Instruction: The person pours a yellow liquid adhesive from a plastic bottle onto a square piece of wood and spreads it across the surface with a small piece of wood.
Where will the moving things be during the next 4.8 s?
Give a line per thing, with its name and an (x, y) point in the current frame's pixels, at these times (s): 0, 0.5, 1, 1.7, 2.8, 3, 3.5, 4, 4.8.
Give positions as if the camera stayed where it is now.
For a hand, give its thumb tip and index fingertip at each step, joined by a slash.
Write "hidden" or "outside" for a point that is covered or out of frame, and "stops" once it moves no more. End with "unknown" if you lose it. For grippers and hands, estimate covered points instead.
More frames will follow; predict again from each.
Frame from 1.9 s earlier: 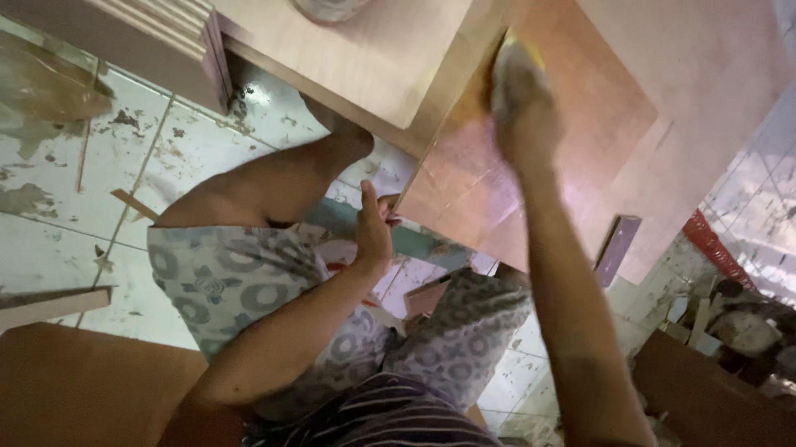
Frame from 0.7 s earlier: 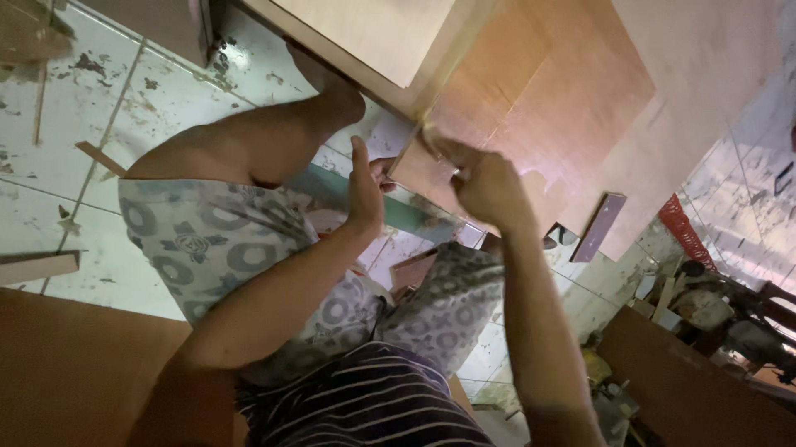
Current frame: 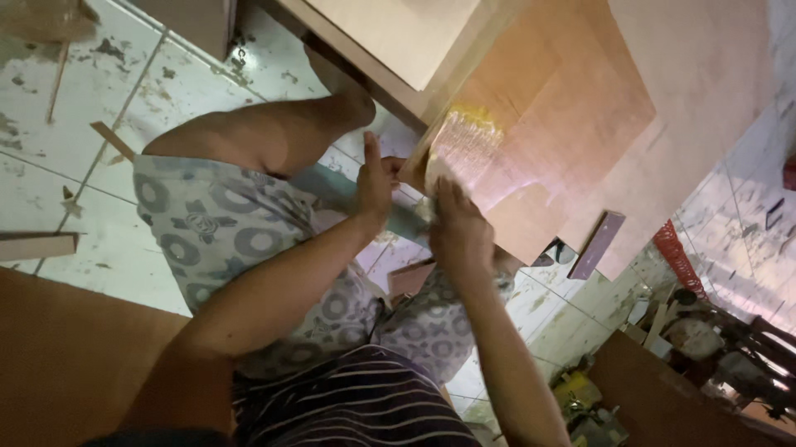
small flat wooden spreader: (440, 176) (473, 138) (489, 128) (514, 135) (458, 159) (435, 189) (548, 149) (474, 181) (481, 176)
left hand: (365, 134)/(412, 168) (371, 133)/(414, 159) (364, 127)/(405, 167) (363, 118)/(410, 165) (367, 119)/(412, 168) (367, 119)/(410, 167) (359, 118)/(414, 167) (353, 124)/(414, 163) (360, 121)/(415, 157)
right hand: (439, 198)/(446, 176) (500, 165)/(468, 139) (490, 156)/(480, 125) (516, 175)/(512, 166) (475, 189)/(448, 156) (459, 214)/(428, 183) (540, 192)/(545, 156) (492, 216)/(469, 194) (489, 211)/(471, 190)

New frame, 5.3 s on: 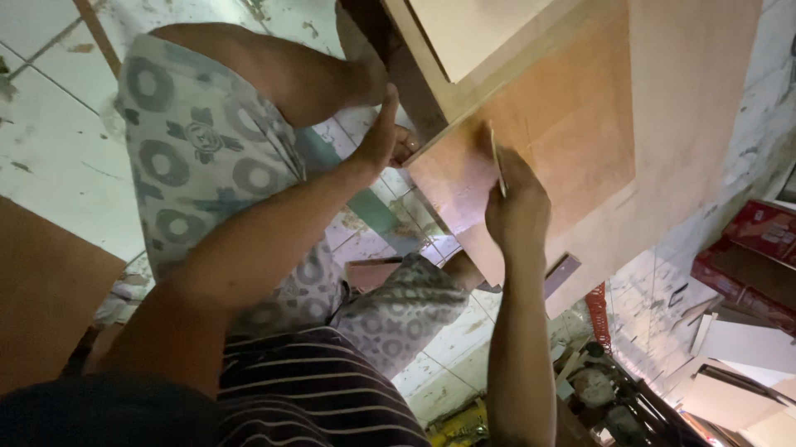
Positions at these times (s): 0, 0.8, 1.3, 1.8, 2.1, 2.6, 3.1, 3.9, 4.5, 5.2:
square orange-brown plywood panel: (535, 144) (537, 145) (542, 147) (538, 153) (538, 154) (546, 150) (542, 132) (541, 140) (537, 141) (533, 126)
small flat wooden spreader: (498, 159) (461, 212) (597, 116) (499, 177) (445, 214) (604, 199) (547, 171) (517, 181) (577, 215) (621, 128)
left hand: (389, 87)/(423, 152) (383, 87)/(411, 147) (386, 104)/(404, 160) (393, 100)/(404, 164) (400, 102)/(420, 152) (393, 87)/(399, 146) (382, 90)/(399, 137) (391, 86)/(390, 142) (383, 94)/(408, 141) (386, 96)/(423, 134)
right hand: (490, 191)/(488, 154) (471, 239)/(470, 222) (599, 152)/(600, 106) (495, 204)/(491, 171) (441, 241)/(441, 204) (596, 239)/(599, 224) (554, 193)/(562, 161) (515, 214)/(510, 181) (561, 235)/(565, 202) (619, 128)/(612, 130)

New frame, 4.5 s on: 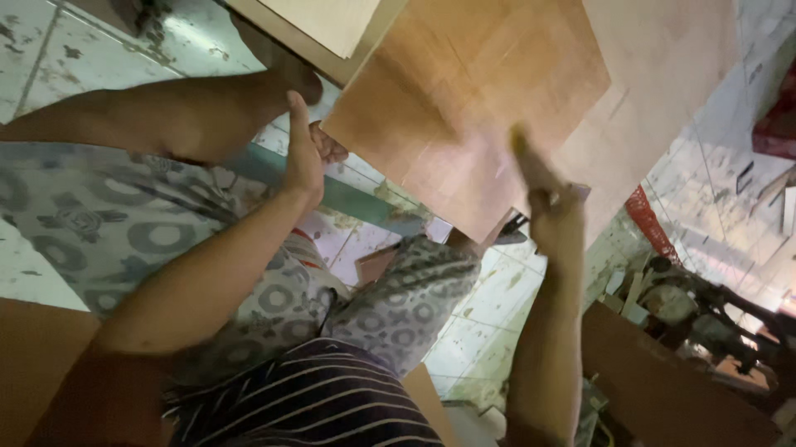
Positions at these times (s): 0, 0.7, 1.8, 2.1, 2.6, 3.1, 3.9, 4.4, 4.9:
square orange-brown plywood panel: (470, 89) (462, 75) (457, 87) (491, 99) (484, 98) (480, 91) (473, 108) (479, 104) (476, 96)
small flat wooden spreader: (529, 159) (566, 38) (397, 182) (397, 230) (522, 128) (545, 91) (437, 211) (560, 161) (562, 165)
left hand: (289, 104)/(341, 139) (296, 103)/(355, 125) (286, 106)/(328, 137) (294, 104)/(347, 140) (292, 104)/(354, 123) (294, 100)/(333, 137) (298, 93)/(359, 124) (299, 91)/(357, 119) (300, 87)/(361, 115)
right hand: (518, 186)/(511, 149) (561, 39)/(559, 43) (419, 215)/(392, 175) (414, 249)/(399, 225) (492, 149)/(512, 125) (554, 123)/(547, 83) (436, 235)/(428, 201) (550, 193)/(551, 153) (548, 193)/(549, 148)

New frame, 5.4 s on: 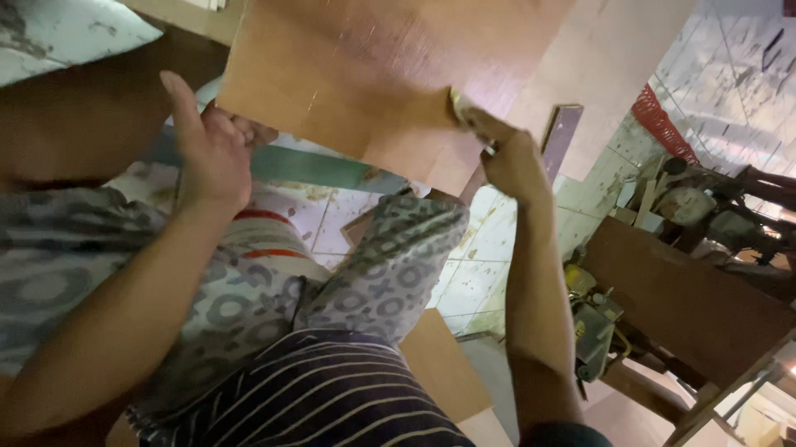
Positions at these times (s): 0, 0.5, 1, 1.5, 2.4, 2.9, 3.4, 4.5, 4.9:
square orange-brown plywood panel: (392, 50) (385, 58) (395, 52) (388, 42) (382, 78) (440, 26) (400, 14) (445, 10) (423, 18)
small flat wooden spreader: (469, 117) (412, 225) (542, 60) (564, 33) (444, 223) (458, 78) (570, 112) (576, 43) outside
left hand: (163, 88)/(231, 142) (161, 91)/(238, 129) (164, 85)/(265, 106) (166, 77)/(237, 128) (163, 96)/(230, 135) (180, 100)/(246, 91) (186, 120)/(161, 95) (287, 127)/(322, 149) (302, 126)/(333, 141)
right hand: (496, 157)/(469, 113) (445, 244)/(412, 215) (543, 97)/(548, 49) (575, 78)/(561, 27) (480, 246)/(453, 217) (404, 105)/(407, 68) (588, 112)/(598, 108) (568, 79)/(570, 40) (510, 17)/(518, 9)

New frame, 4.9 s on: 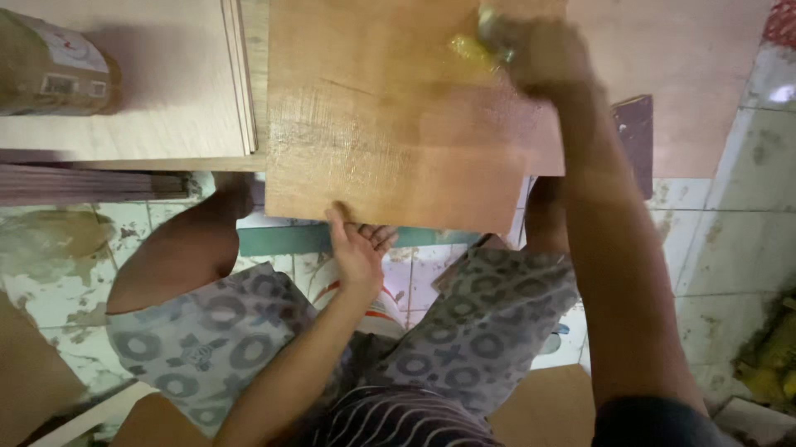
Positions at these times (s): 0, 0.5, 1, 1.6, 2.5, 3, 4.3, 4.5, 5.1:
square orange-brown plywood panel: (404, 97) (407, 92) (397, 98) (400, 94) (387, 119) (377, 134) (386, 103) (390, 102) (387, 112)
small flat wooden spreader: (495, 37) (530, 42) (530, 6) outside (522, 73) (496, 155) (516, 8) (511, 1) (535, 14)
left hand: (324, 210)/(363, 214) (329, 216)/(367, 210) (339, 224)/(369, 207) (342, 221)/(373, 205) (342, 214)/(375, 197) (350, 209)/(393, 191) (356, 215)/(384, 202) stops
right hand: (500, 56)/(511, 44) (559, 77)/(521, 44) (572, 47)/(525, 16) (535, 20)/outside (564, 98)/(520, 69) (543, 191)/(500, 161) (549, 33)/outside (505, 35)/outside (542, 25)/(528, 23)

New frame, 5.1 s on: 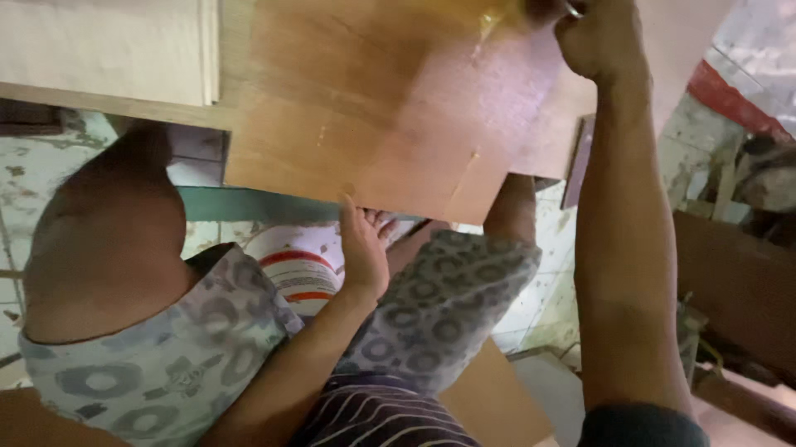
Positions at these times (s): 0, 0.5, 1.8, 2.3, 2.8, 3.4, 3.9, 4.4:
square orange-brown plywood panel: (392, 77) (385, 97) (416, 66) (416, 61) (403, 79) (391, 111) (395, 108) (431, 83)
small flat wooden spreader: (567, 7) (474, 124) outside outside outside (416, 173) (386, 240) outside
left hand: (342, 201)/(368, 181) (336, 191)/(357, 161) (298, 198)/(318, 174) (306, 203)/(317, 170) (293, 192)/(306, 172) (285, 195)/(301, 162) (279, 190)/(298, 159) (252, 200)/(255, 176)
right hand: (571, 23)/(557, 15) (503, 162)/(471, 124) (543, 6)/outside (613, 5)/outside (531, 2)/outside (433, 205)/(412, 176) (403, 268)/(393, 250) (541, 34)/outside

